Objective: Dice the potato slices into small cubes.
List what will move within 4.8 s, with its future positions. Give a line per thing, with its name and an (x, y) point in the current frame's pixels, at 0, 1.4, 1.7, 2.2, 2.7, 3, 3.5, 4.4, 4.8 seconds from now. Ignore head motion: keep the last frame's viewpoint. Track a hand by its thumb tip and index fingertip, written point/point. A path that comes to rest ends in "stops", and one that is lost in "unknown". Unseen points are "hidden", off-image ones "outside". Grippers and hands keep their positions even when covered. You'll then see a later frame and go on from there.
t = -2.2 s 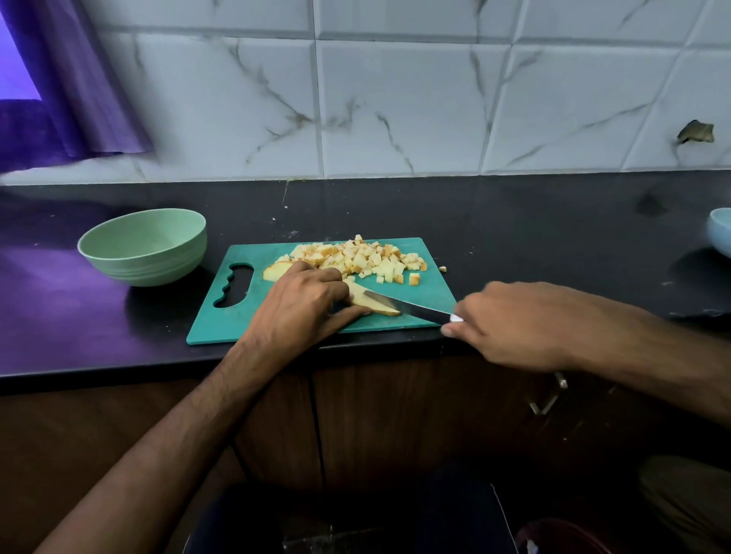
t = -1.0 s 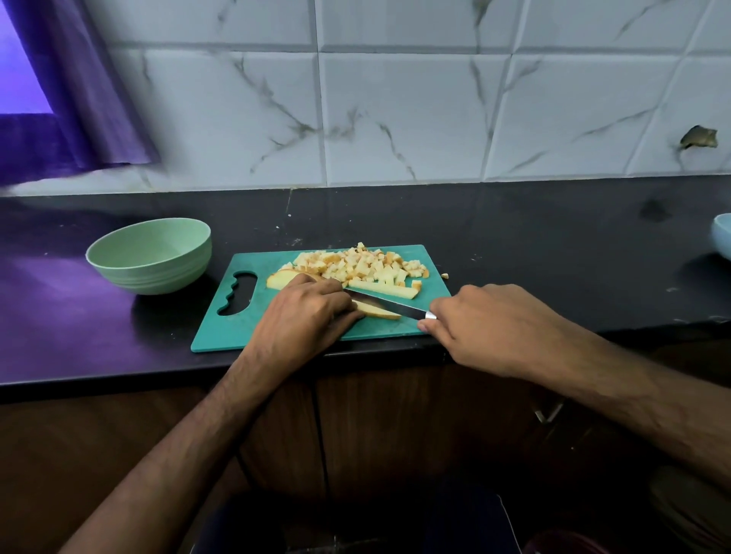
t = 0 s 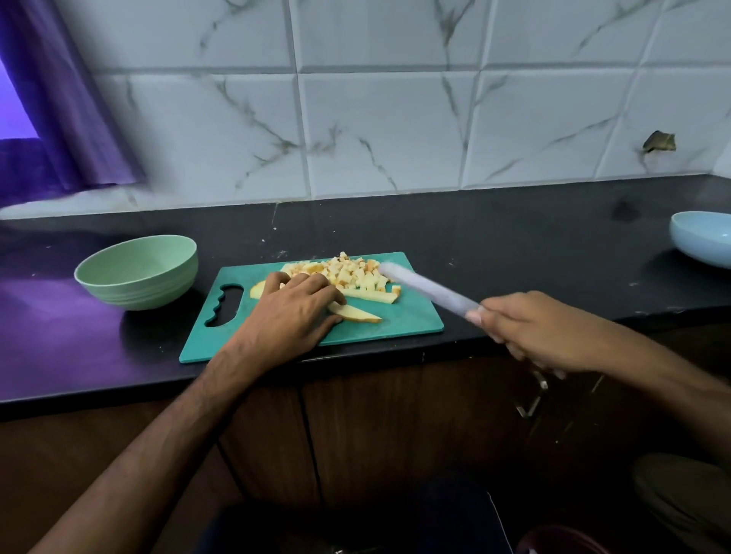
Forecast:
kitchen knife with dark handle: (451, 300) (414, 324) (403, 323) (393, 323) (391, 327) (381, 322) (372, 329) (364, 329) (366, 339)
left hand: (342, 314)/(338, 304) (350, 313)/(339, 296) (349, 312)/(338, 294) (349, 314)/(339, 296) (348, 313)/(337, 295) (348, 315)/(336, 296) (348, 317)/(333, 303) (327, 321)/(314, 310) (326, 321)/(315, 312)
right hand: (469, 309)/(497, 339) (418, 336)/(439, 354) (404, 333)/(423, 349) (395, 333)/(414, 351) (395, 339)/(413, 354) (382, 334)/(403, 348) (375, 342)/(390, 350) (368, 342)/(388, 357) (370, 351)/(390, 363)

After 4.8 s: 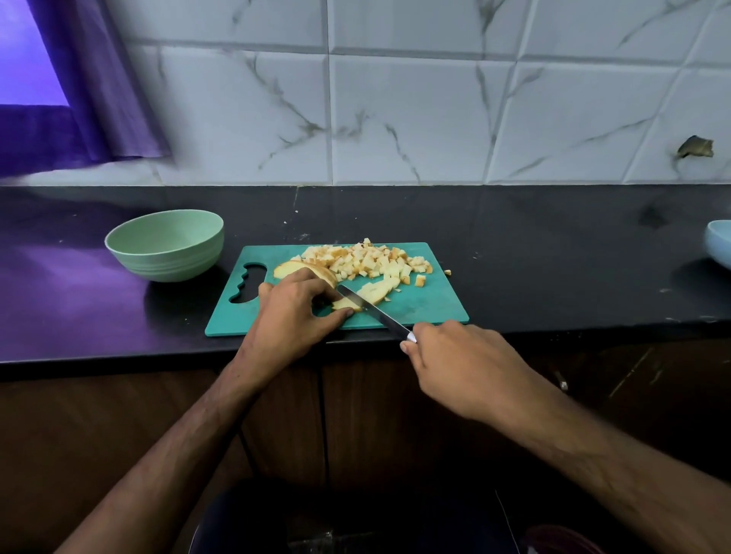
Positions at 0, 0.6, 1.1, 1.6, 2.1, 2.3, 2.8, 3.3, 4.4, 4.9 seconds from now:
kitchen knife with dark handle: (393, 326) (398, 326) (390, 313) (379, 331) (431, 249) (456, 212) (466, 205) (459, 209) stops
potato slice: (365, 296) (366, 297) (365, 297) (366, 297) (367, 294) (382, 288) hidden hidden hidden hidden
left hand: (351, 305)/(340, 296) (342, 309)/(330, 298) (343, 307)/(330, 301) (341, 308)/(329, 304) (363, 307)/(352, 280) (399, 295)/(382, 271) (403, 281)/(387, 268) (396, 272)/(382, 269) (350, 254)/(356, 246) (341, 239)/(346, 236)
right hand: (397, 337)/(415, 351) (399, 337)/(428, 358) (393, 323)/(418, 345) (382, 343)/(402, 357) (442, 263)/(461, 291) (461, 232)/(463, 263) (467, 227)/(463, 253) (462, 231)/(460, 257) stops

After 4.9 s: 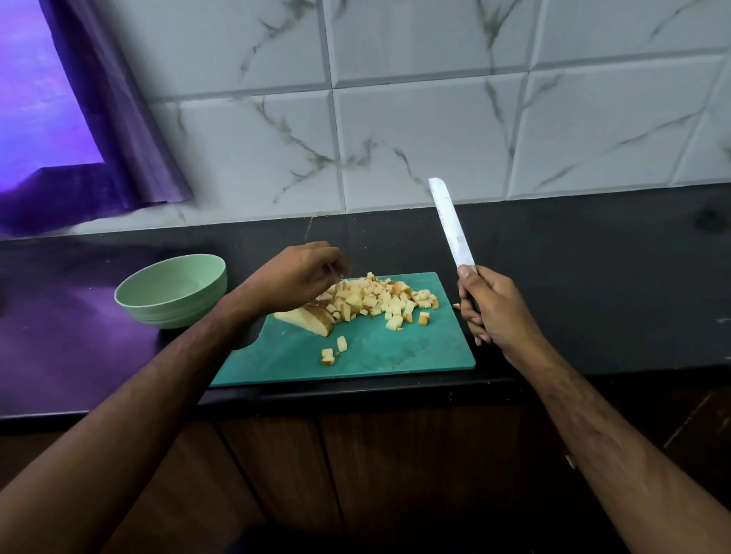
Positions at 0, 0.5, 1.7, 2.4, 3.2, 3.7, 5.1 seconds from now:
kitchen knife with dark handle: (458, 243) (455, 246) (448, 251) (406, 344) (377, 336) (378, 347) (392, 332)
potato slice with peel edge: (304, 319) (304, 319) (304, 319) (299, 329) (297, 333) (298, 348) (301, 351)
left hand: (338, 278)/(344, 274) (355, 352)/(357, 338) (297, 289)/(301, 281) (285, 336)/(287, 321) (280, 343)/(293, 324) (282, 352)/(297, 332) (289, 364)/(306, 342)
right hand: (461, 267)/(462, 296) (458, 269)/(459, 299) (453, 273)/(456, 301) (418, 355)/(447, 366) (384, 350)/(407, 361) (386, 361)/(410, 371) (400, 346)/(427, 360)

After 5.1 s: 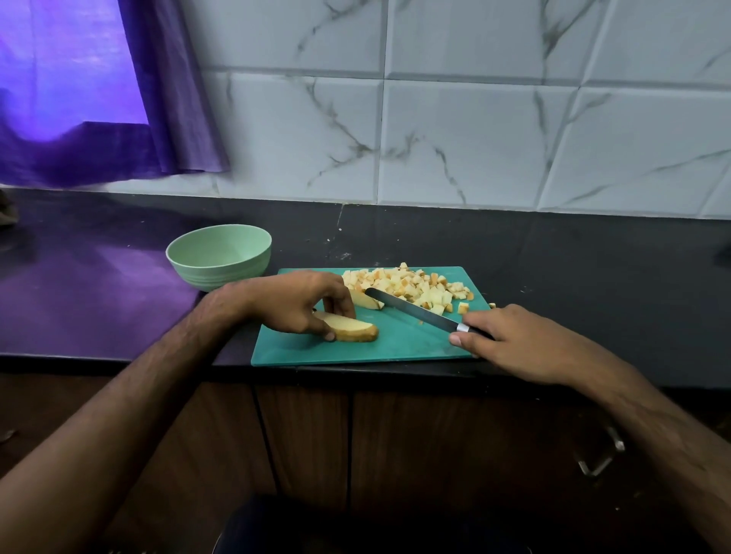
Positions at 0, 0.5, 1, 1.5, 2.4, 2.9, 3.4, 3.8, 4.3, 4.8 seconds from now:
kitchen knife with dark handle: (439, 320) (445, 322) (473, 321) (488, 327) (455, 330) (472, 333) (522, 350) (481, 354) (460, 355) (452, 360)
potato slice with peel edge: (346, 328) (347, 323) (404, 334) (415, 338) (408, 332) (412, 334) (406, 326) (400, 325) (397, 327) (394, 328)
left hand: (333, 340)/(350, 321) (331, 336)/(349, 316) (387, 342)/(410, 325) (404, 339)/(403, 324) (393, 331)/(395, 314) (401, 334)/(400, 320) (403, 327)/(398, 313) (405, 328)/(401, 312) (407, 331)/(403, 315) (403, 331)/(395, 316)
right hand: (447, 334)/(470, 351) (453, 336)/(475, 353) (479, 334)/(503, 355) (496, 342)/(517, 364) (460, 336)/(493, 349) (482, 340)/(516, 350) (540, 357)/(580, 392) (487, 362)/(507, 399) (460, 366)/(483, 397) (453, 370)/(473, 401)

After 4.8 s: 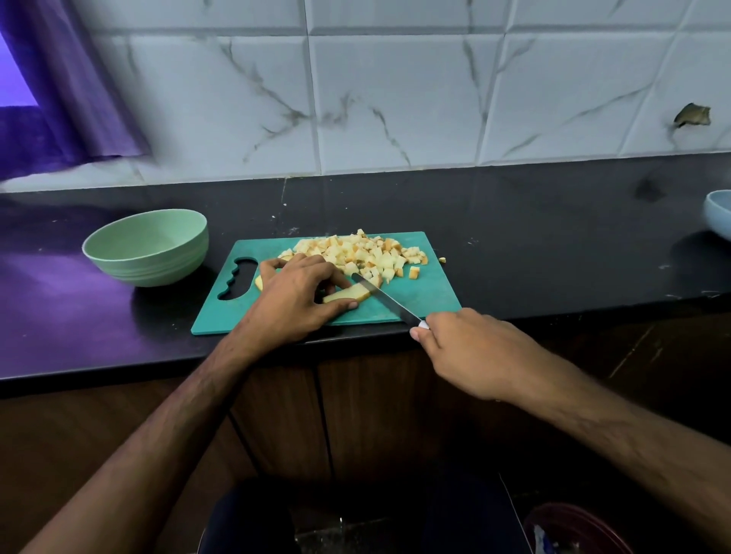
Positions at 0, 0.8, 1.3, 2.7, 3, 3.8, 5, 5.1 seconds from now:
kitchen knife with dark handle: (407, 315) (386, 312) (381, 318) (365, 328) (392, 295) (399, 281) (343, 277) (346, 276)
potato slice with peel edge: (348, 295) (351, 293) (350, 295) (354, 294) (382, 280) stops
potato slice with peel edge: (259, 282) hidden hidden hidden hidden (307, 295) (326, 298) (327, 299)
left hand: (357, 296)/(348, 282) (361, 300)/(338, 292) (339, 302)/(325, 295) (329, 304)/(319, 296) (322, 299)/(311, 291) (305, 296)/(309, 283) (314, 303)/(311, 280) (317, 303)/(309, 280)
right hand: (408, 324)/(430, 351) (387, 324)/(409, 344) (383, 330)/(403, 353) (366, 339)/(387, 361) (403, 304)/(431, 337) (409, 285)/(430, 302) (350, 275)/(394, 277) (355, 277)/(401, 274)

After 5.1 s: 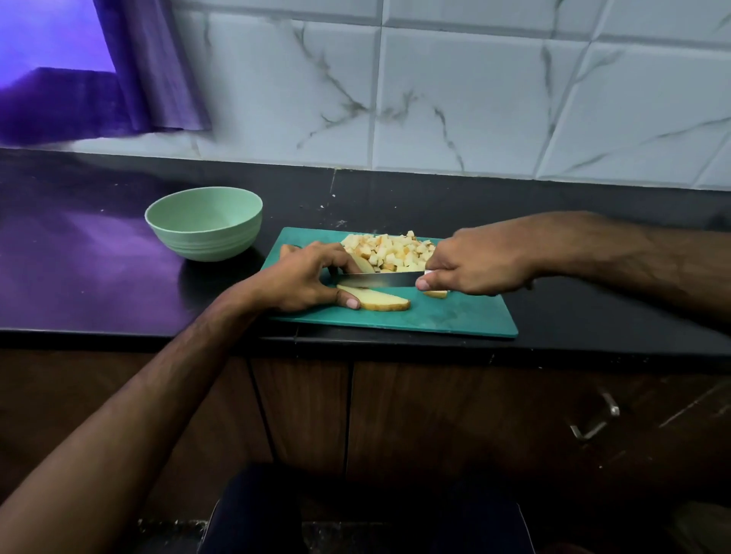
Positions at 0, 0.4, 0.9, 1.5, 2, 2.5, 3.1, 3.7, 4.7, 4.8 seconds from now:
kitchen knife with dark handle: (402, 279) (486, 316) (461, 300) (399, 299) (494, 333) (443, 314) (441, 310) (413, 316) (396, 322) (390, 325)
left hand: (366, 302)/(359, 277) (363, 302)/(366, 284) (363, 302)/(364, 284) (366, 301)/(366, 283) (371, 299)/(358, 282) (375, 299)/(361, 289) (373, 297)/(363, 284) (373, 297)/(364, 284) (350, 302)/(338, 292) (349, 301)/(337, 293)
right hand: (412, 281)/(460, 285) (496, 326)/(535, 338) (480, 307)/(507, 327) (405, 306)/(445, 318) (508, 337)/(547, 367) (446, 324)/(469, 357) (446, 316)/(468, 351) (414, 327)/(436, 352) (396, 333)/(422, 359) (391, 340)/(410, 360)

